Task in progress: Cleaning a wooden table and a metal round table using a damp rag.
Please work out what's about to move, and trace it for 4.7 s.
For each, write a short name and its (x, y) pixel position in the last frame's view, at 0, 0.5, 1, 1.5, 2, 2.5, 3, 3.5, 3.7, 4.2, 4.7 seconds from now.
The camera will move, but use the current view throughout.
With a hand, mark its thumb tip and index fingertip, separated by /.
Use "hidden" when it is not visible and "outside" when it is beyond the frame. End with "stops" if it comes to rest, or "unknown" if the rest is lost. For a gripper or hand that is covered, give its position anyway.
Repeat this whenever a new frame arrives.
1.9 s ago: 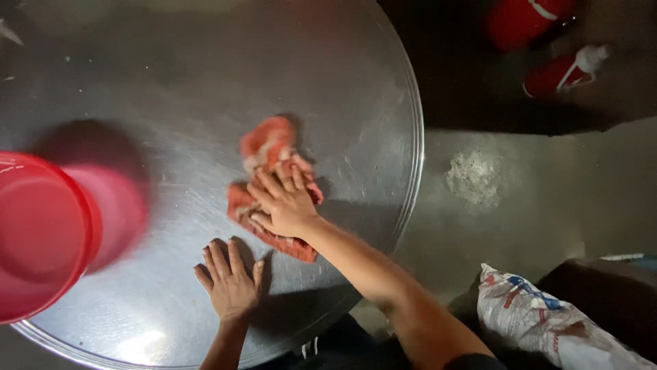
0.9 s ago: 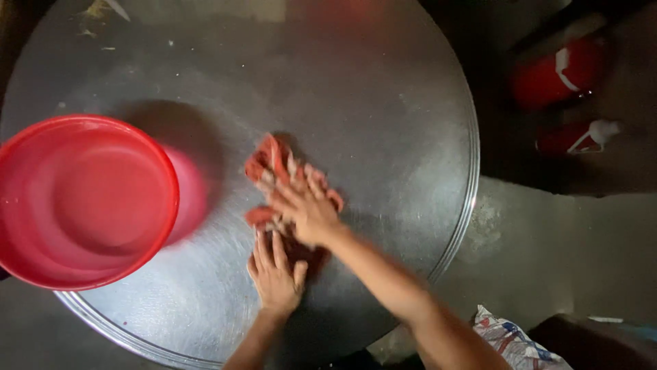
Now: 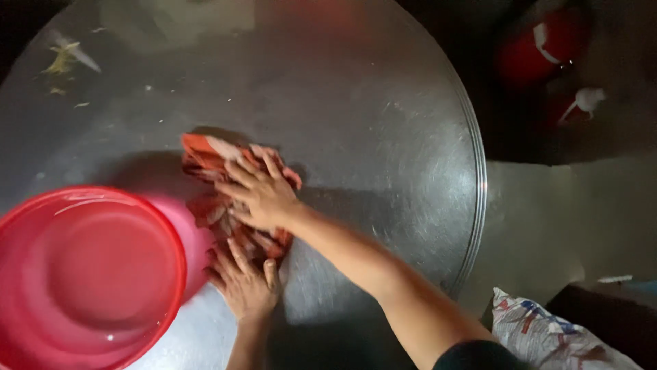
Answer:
orange and white rag: (242, 193) (381, 89) (438, 157) (412, 270) (315, 342) outside outside (205, 318) (212, 270) (243, 261) (240, 300)
left hand: (273, 258)/(227, 239) (269, 257)/(227, 240) (260, 253)/(221, 237) (257, 286)/(232, 268) outside/(334, 334) outside outside (244, 314)/(200, 300) (246, 267)/(203, 251) (263, 303)/(248, 281) (219, 349)/(184, 329)
right hand: (234, 213)/(220, 182) (376, 87)/(385, 59) (441, 156)/(459, 138) (397, 286)/(417, 264) (346, 322)/(339, 317) (322, 310)/(321, 295) (320, 309)/(320, 294) (320, 301)/(319, 287) (320, 301)/(318, 288) (315, 302)/(319, 286) (218, 319)/(210, 288)

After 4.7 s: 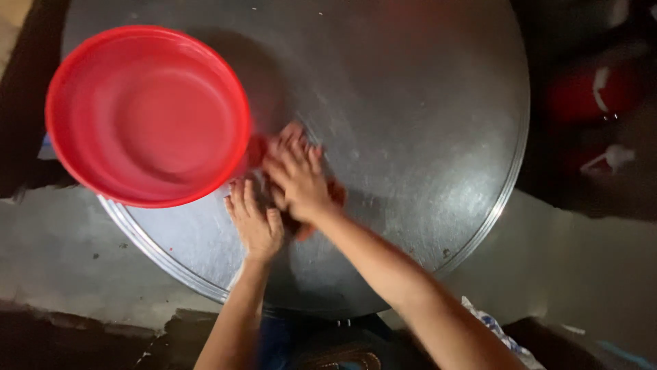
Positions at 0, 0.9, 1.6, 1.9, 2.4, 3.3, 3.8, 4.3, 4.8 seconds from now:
orange and white rag: (296, 177) (306, 216) (207, 284) (176, 266) (274, 306) (325, 263) (327, 191) (365, 270) (374, 196)
left hand: (276, 205)/(249, 180) (250, 224)/(230, 206) (156, 313)/(174, 272) (130, 322)/(167, 270) (172, 282)/(172, 274) (338, 306)/(330, 265) (337, 220)/(324, 175) (357, 314)/(356, 276) (355, 216)/(340, 171)
right hand: (272, 187)/(274, 157) (283, 247)/(275, 208) (179, 298)/(149, 279) (155, 293)/(128, 268) (274, 340)/(248, 328) (312, 277)/(314, 245) (314, 193)/(317, 163) (348, 286)/(354, 259) (357, 201)/(379, 170)

